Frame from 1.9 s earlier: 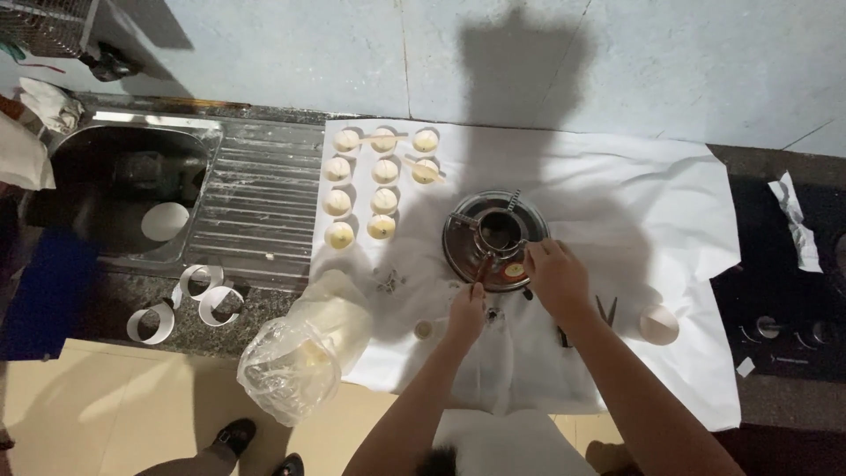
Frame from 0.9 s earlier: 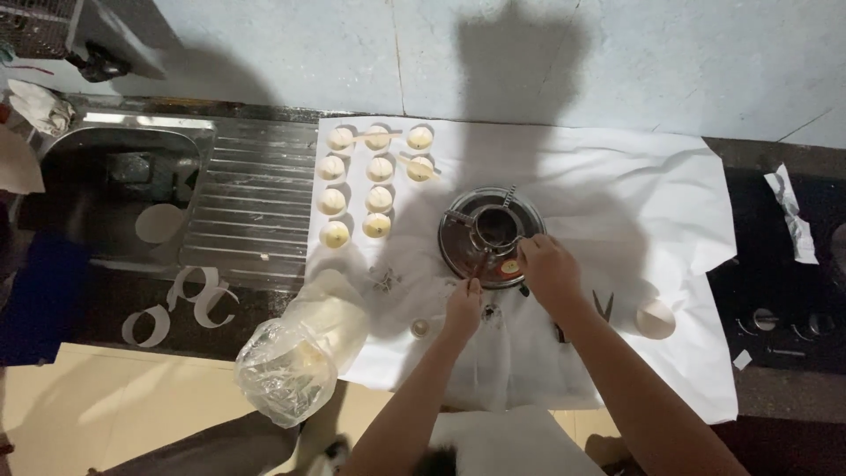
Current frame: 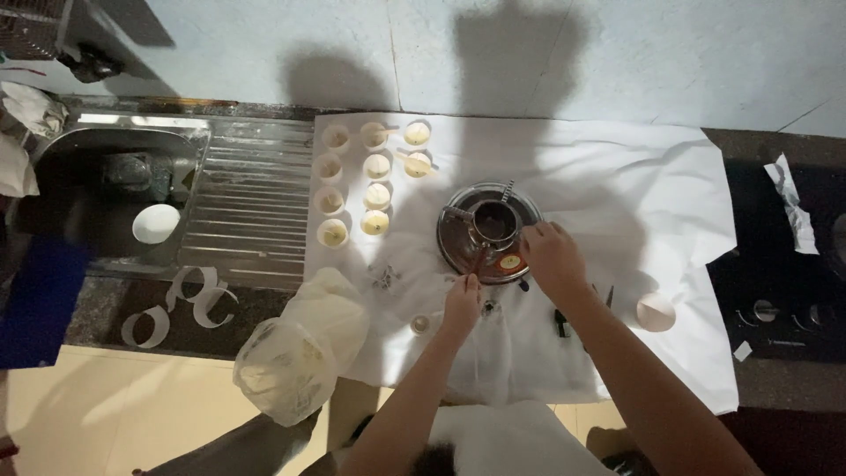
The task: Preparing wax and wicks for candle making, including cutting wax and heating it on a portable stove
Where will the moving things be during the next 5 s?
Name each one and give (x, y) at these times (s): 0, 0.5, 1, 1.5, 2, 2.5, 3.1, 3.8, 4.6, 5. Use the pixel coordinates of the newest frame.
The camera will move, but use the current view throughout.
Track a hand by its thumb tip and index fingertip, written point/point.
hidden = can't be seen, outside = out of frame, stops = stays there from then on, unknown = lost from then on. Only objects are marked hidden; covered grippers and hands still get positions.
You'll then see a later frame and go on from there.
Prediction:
right hand: (523, 240)/(527, 238) (525, 236)/(528, 230) (532, 236)/(535, 234) (532, 235)/(537, 233) (523, 243)/(526, 240) (527, 241)/(530, 236) (526, 243)/(530, 240) (531, 242)/(535, 241) (541, 240)/(547, 247) (541, 240)/(544, 241)

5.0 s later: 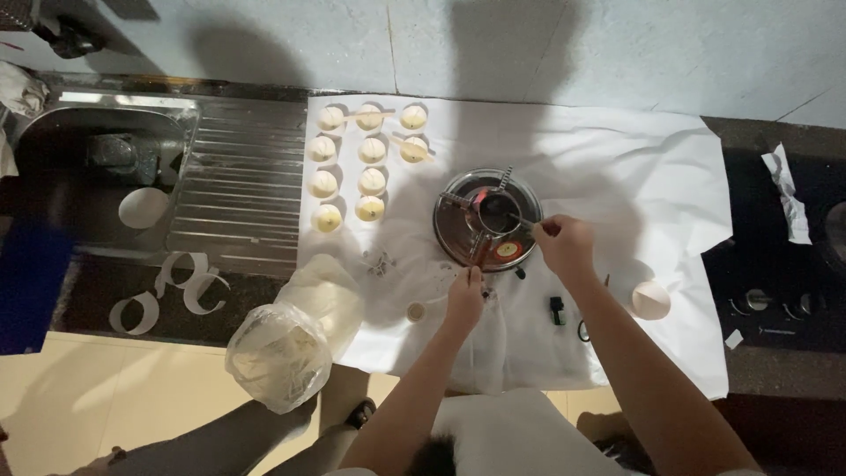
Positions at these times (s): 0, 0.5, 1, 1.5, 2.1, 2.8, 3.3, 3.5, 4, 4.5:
metal spoon: (524, 222) (522, 226) (524, 226) (516, 224) (515, 221) (519, 216) (514, 219) (519, 219) (529, 221) (588, 247)
right hand: (539, 228)/(542, 229) (526, 231)/(529, 231) (534, 235)/(537, 233) (526, 236)/(530, 232) (528, 236)/(533, 233) (532, 231)/(536, 230) (522, 234)/(526, 233) (532, 231)/(536, 233) (538, 229)/(541, 227) (595, 277)/(586, 281)

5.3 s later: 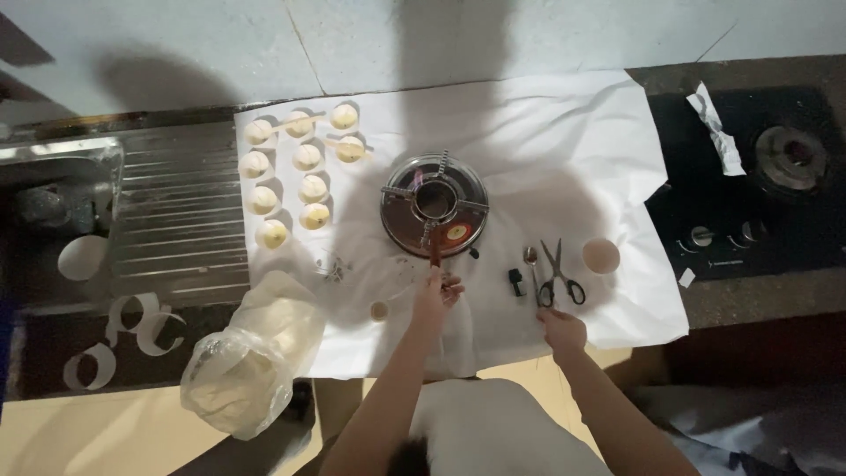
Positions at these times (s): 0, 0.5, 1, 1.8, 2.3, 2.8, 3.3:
small dark glass bottle: (518, 287) (518, 288) (473, 328) (468, 352) (444, 375) (447, 350) (443, 314)
black bottle cap: (514, 275) (513, 277) (486, 320) (478, 348) (449, 370) (471, 338) (513, 292)
left hand: (436, 267)/(449, 275) (434, 282)/(439, 283) (465, 335)/(464, 318) (465, 339)/(473, 363) (467, 344)/(443, 376) (442, 333)/(445, 363) (431, 308)/(431, 333)
right hand: (544, 313)/(547, 314) (508, 284)/(523, 297) (474, 328)/(481, 321) (473, 336)/(487, 360) (458, 372)/(448, 369) (463, 350)/(454, 339) (503, 297)/(518, 295)

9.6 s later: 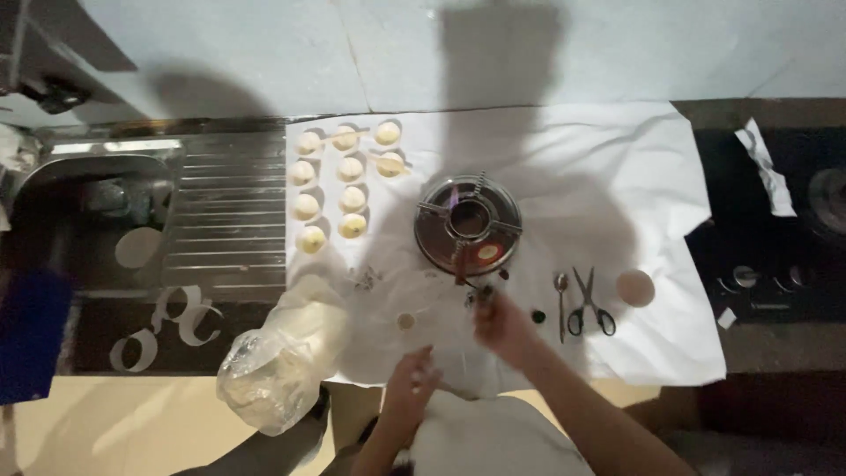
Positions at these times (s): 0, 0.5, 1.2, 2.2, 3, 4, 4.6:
small dark glass bottle: (484, 299) (481, 343) (475, 336) (473, 379) (491, 362) (552, 310) (549, 308)
black bottle cap: (538, 316) (538, 316) (514, 331) (488, 374) (504, 360) (547, 298) (546, 296)
left hand: (435, 371)/(431, 349) (488, 353)/(487, 345) (477, 348)/(472, 328) (477, 388)/(474, 371) (496, 369)/(493, 361) (429, 360)/(426, 355) (420, 331)/(402, 318)
right hand: (494, 285)/(490, 293) (513, 336)/(507, 343) (516, 342)/(514, 321) (482, 366)/(488, 380) (511, 351)/(525, 385) (542, 317)/(567, 299) (528, 346)/(545, 330)

